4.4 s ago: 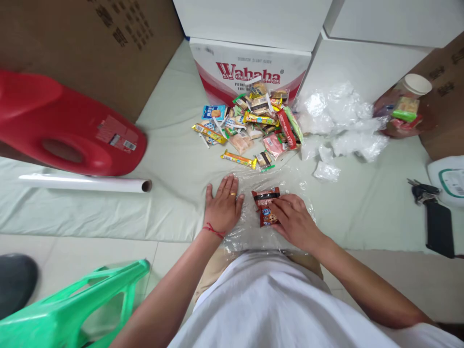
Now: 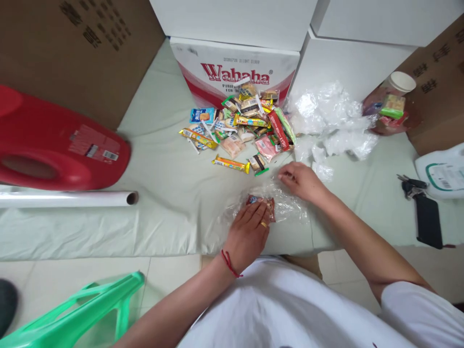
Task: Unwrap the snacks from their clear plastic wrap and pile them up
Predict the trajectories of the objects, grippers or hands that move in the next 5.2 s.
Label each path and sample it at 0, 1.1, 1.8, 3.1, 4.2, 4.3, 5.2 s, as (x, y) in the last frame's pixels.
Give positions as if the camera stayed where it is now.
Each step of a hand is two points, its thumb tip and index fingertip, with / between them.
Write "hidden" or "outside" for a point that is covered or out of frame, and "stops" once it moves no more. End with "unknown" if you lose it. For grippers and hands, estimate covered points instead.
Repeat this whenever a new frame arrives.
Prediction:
brown cookie snack packet: (262, 207) hidden (246, 204) (250, 206) (247, 207) (246, 207) (255, 204)
clear plastic wrap sheet: (267, 205) (258, 202) (255, 204) (248, 208) (260, 198) (262, 200) (270, 208)
left hand: (266, 223)/(274, 208) (253, 214)/(260, 208) (242, 213)/(240, 198) (206, 196)/(203, 197) (240, 208)/(245, 205) (243, 210)/(249, 200) (250, 213)/(252, 197)
right hand: (276, 181)/(275, 178) (257, 208)/(248, 202) (253, 209)/(248, 194) (255, 212)/(242, 210) (247, 220)/(242, 225) (249, 220)/(242, 220) (312, 197)/(305, 200)

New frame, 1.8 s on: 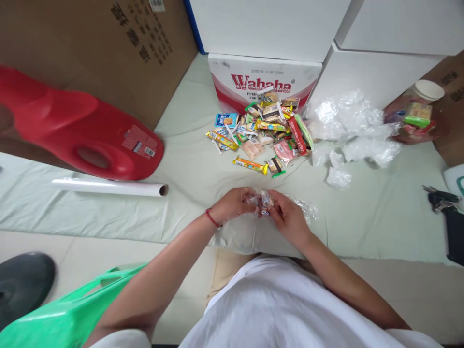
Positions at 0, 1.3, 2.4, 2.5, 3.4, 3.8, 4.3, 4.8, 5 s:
clear plastic wrap sheet: (272, 204) (265, 207) (278, 197) (280, 199) (286, 208) (282, 207) (266, 199) (270, 195) (276, 200)
left hand: (261, 210)/(258, 197) (228, 192)/(224, 193) (260, 205)/(264, 203) (262, 207)/(267, 199) (267, 212)/(269, 196) (267, 213)/(270, 197) (266, 214)/(269, 216) (260, 219)/(273, 211) (265, 205)/(275, 193)
right hand: (270, 207)/(265, 193) (272, 210)/(259, 208) (267, 216)/(260, 221) (269, 216)/(261, 217) (329, 201)/(322, 204) (301, 209)/(303, 212) (263, 188)/(266, 196) (260, 214)/(254, 206) (263, 232)/(257, 216)

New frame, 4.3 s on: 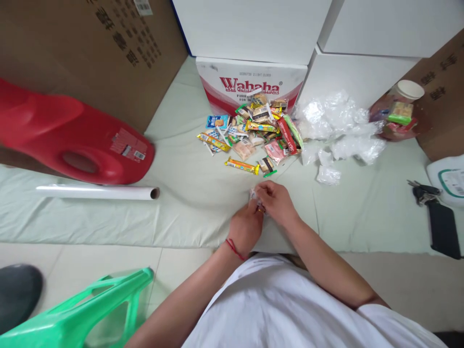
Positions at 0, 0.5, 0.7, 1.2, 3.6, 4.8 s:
clear plastic wrap sheet: (257, 198) (261, 194) (267, 198) (256, 212) hidden hidden
clear plastic wrap sheet: (328, 175) (328, 175) (328, 175) (328, 175) (328, 175) (276, 185)
left hand: (258, 213)/(261, 215) (249, 218)/(263, 209) (256, 204)/(266, 192) (252, 198)/(260, 192) unknown
right hand: (254, 187)/(257, 195) (252, 213)/(246, 206) (255, 231)/(249, 216) (261, 212)/(252, 198) (343, 169)/(342, 172) (291, 173)/(293, 178)

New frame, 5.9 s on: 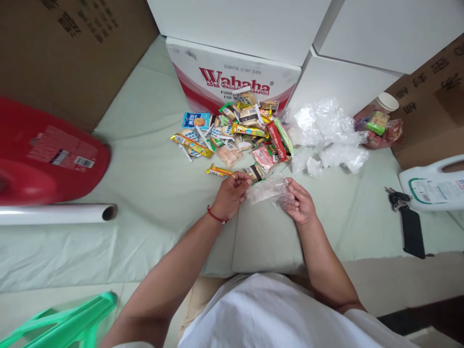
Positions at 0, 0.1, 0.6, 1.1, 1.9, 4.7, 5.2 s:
clear plastic wrap sheet: (268, 190) (275, 190) (279, 200) (275, 209) (262, 190) (286, 206) (273, 199)
left hand: (256, 180)/(247, 181) (254, 179)/(245, 179) (260, 184)/(264, 188) (265, 189)/(268, 207) (255, 182)/(252, 189) (269, 202)/(259, 205) (253, 183)/(247, 187)
right hand: (289, 187)/(287, 182) (296, 184)/(292, 176) (294, 187)/(293, 184) (282, 190)/(284, 185) (276, 190)/(277, 194) unknown

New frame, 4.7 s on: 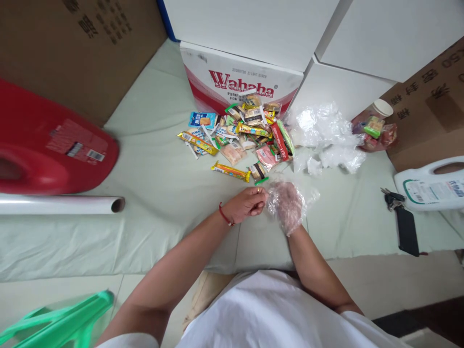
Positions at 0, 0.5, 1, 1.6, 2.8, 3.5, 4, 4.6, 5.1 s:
clear plastic wrap sheet: (289, 201) (276, 196) (282, 201) (292, 203) (270, 217) (258, 207) (270, 218) (267, 216) (264, 212)
left hand: (273, 197)/(263, 201) (258, 179)/(252, 183) (247, 173)/(239, 178) (255, 194)/(247, 186) (246, 199)/(244, 209) (234, 202)/(230, 202) (248, 215)/(246, 199) (245, 220)/(245, 205) (252, 213)/(246, 216)

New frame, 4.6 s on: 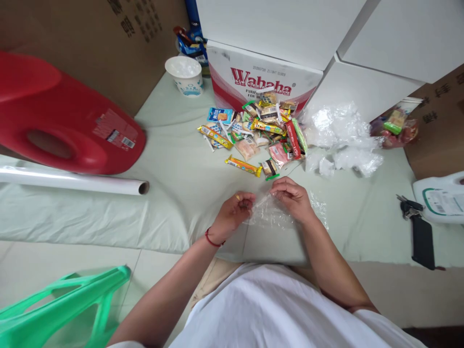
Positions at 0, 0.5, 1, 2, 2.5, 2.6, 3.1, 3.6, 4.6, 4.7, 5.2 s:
clear plastic wrap sheet: (277, 210) (274, 206) (270, 211) (277, 213) (258, 208) (260, 211) (272, 220) (266, 221) (277, 222) (277, 223) (283, 224)
left hand: (255, 211)/(256, 198) (262, 206)/(257, 208) (260, 201)/(254, 207) (264, 207)/(257, 178) (214, 196)/(213, 201) (214, 202)/(214, 207) (245, 225)/(242, 223) (253, 202)/(253, 212) (254, 220)/(255, 224) (255, 224)/(256, 230) (257, 213)/(259, 194)
right hand: (273, 192)/(269, 193) (290, 188)/(281, 194) (279, 194)/(276, 204) (278, 207)/(273, 216) (302, 217)/(295, 227) (302, 225)/(297, 236) (282, 210)/(278, 206) (279, 206)/(277, 210) (306, 203)/(312, 216) (308, 201)/(312, 214) (329, 198)/(329, 207)

